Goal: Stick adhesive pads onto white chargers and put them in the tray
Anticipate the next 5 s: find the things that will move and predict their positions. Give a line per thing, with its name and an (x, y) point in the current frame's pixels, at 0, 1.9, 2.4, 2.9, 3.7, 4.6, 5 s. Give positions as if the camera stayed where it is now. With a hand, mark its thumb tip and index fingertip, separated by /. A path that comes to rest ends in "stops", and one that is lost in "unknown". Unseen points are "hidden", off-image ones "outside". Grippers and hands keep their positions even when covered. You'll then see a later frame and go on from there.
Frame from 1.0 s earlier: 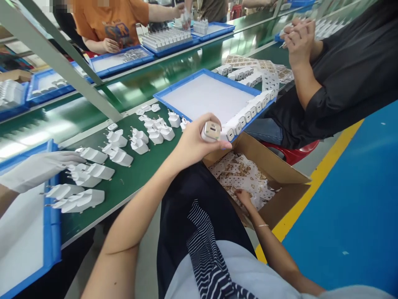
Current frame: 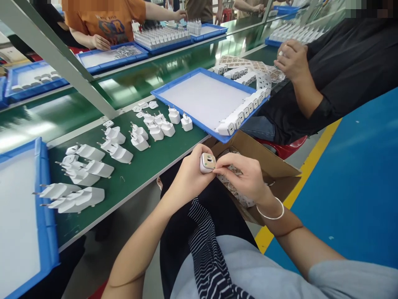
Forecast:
white charger: (208, 162) (210, 119) stops
white charger: (187, 123) (187, 123) (187, 123) (187, 122) (201, 167) (211, 167) (211, 161)
left hand: (219, 170)/(212, 160) (212, 125)/(217, 118) (208, 126)/(217, 117) (190, 125)/(190, 122) (208, 177)/(205, 159) (214, 174)/(213, 158) (214, 168)/(215, 155)
right hand: (216, 168)/(216, 171) (230, 186)/(229, 187) unknown

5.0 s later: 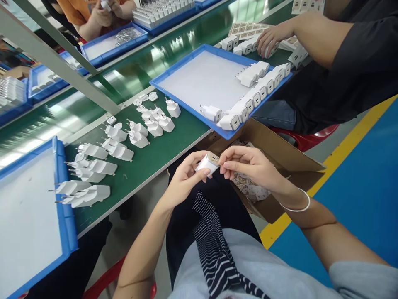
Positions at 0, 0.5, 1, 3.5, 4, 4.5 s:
white charger: (208, 164) (204, 175) (193, 189) (215, 107) stops
left hand: (210, 172)/(213, 157) (205, 184)/(210, 163) (197, 196)/(202, 174) (224, 105)/(224, 104) (176, 86)/(182, 80) (175, 105)/(169, 95)
right hand: (223, 167)/(222, 166) (215, 182)/(222, 174) (203, 201)/(215, 186) (241, 179)/(241, 180) (243, 175)/(243, 170) (225, 167)/(227, 163)

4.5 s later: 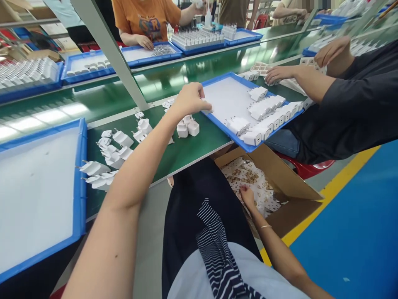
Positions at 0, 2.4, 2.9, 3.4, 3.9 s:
white charger: (193, 127) (193, 127) (193, 127) (208, 121) (232, 162)
left hand: (209, 112)/(206, 103) (249, 118)/(256, 117) (212, 111)/(210, 106) (210, 129)/(209, 124) (229, 157)/(237, 151)
right hand: (235, 177)/(235, 175) (241, 189)/(238, 189) unknown

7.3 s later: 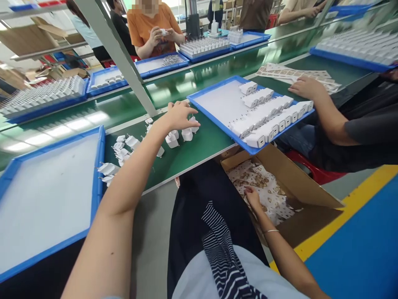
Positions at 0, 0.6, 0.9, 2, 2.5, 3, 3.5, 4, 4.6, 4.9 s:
white charger: (193, 125) (221, 157) (213, 166) (225, 138) (241, 100) (243, 104) stops
white charger: (187, 134) (187, 134) (187, 134) (187, 134) (187, 134) (187, 134) (208, 132) (204, 168) (205, 169) (208, 168)
left hand: (200, 125)/(197, 115) (224, 164)/(221, 144) (217, 176)/(215, 154) (228, 146)/(229, 122) (238, 106)/(245, 100) (213, 103)/(215, 100) (211, 138)/(209, 131) (208, 174)/(208, 162) stops
right hand: (242, 183)/(244, 182) (228, 162)/(233, 152) (221, 172)/(222, 171) (226, 166)/(228, 168) (253, 190)/(250, 191) (254, 196)/(256, 195) (239, 173)/(240, 171) (216, 174)/(217, 172) stops

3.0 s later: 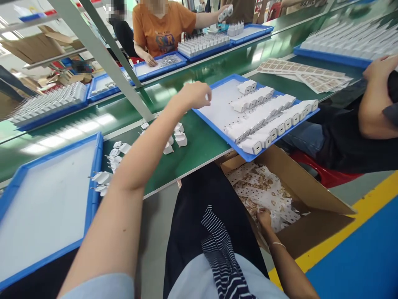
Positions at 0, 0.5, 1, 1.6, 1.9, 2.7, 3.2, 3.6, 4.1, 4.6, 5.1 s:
white charger: (181, 139) (199, 142) (191, 185) (193, 185) (196, 184) (233, 105) (237, 106) (236, 110) stops
white charger: (178, 129) (178, 129) (178, 129) (178, 129) (178, 129) (178, 129) (178, 129) (178, 129) (201, 146) (199, 191) (209, 205)
left hand: (209, 107)/(210, 104) (204, 147)/(202, 139) (197, 190)/(198, 175) (198, 192)/(199, 174) (199, 190)/(201, 174) (228, 113)/(236, 102) (232, 111)/(238, 98) unknown
right hand: (256, 201)/(258, 199) (237, 180)/(238, 178) (207, 188)/(206, 188) (207, 190)/(206, 191) (209, 188)/(207, 188) (282, 179)/(284, 181) (251, 194)/(254, 196) (250, 186)/(250, 185) (232, 177)/(234, 170) (217, 197)/(219, 196) (240, 186)/(242, 195)

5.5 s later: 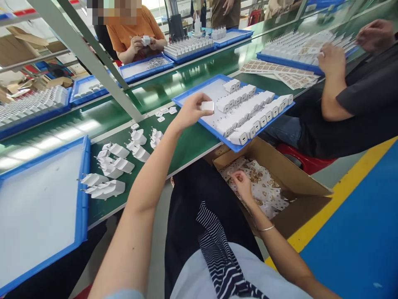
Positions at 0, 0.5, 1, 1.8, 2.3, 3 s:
white charger: (207, 106) (216, 113) stops
white charger: (158, 135) (161, 135) (163, 136) (184, 179) (189, 178) (196, 183)
left hand: (216, 115)/(214, 104) (206, 110)/(213, 93) (179, 136)/(172, 131) (179, 171)/(195, 160) (197, 179)/(191, 172) (202, 180)/(202, 176)
right hand: (230, 171)/(232, 176) (240, 191)/(242, 191) (233, 182)/(236, 181) (194, 180)/(198, 173) (204, 180)/(204, 182) (208, 177)/(214, 179)

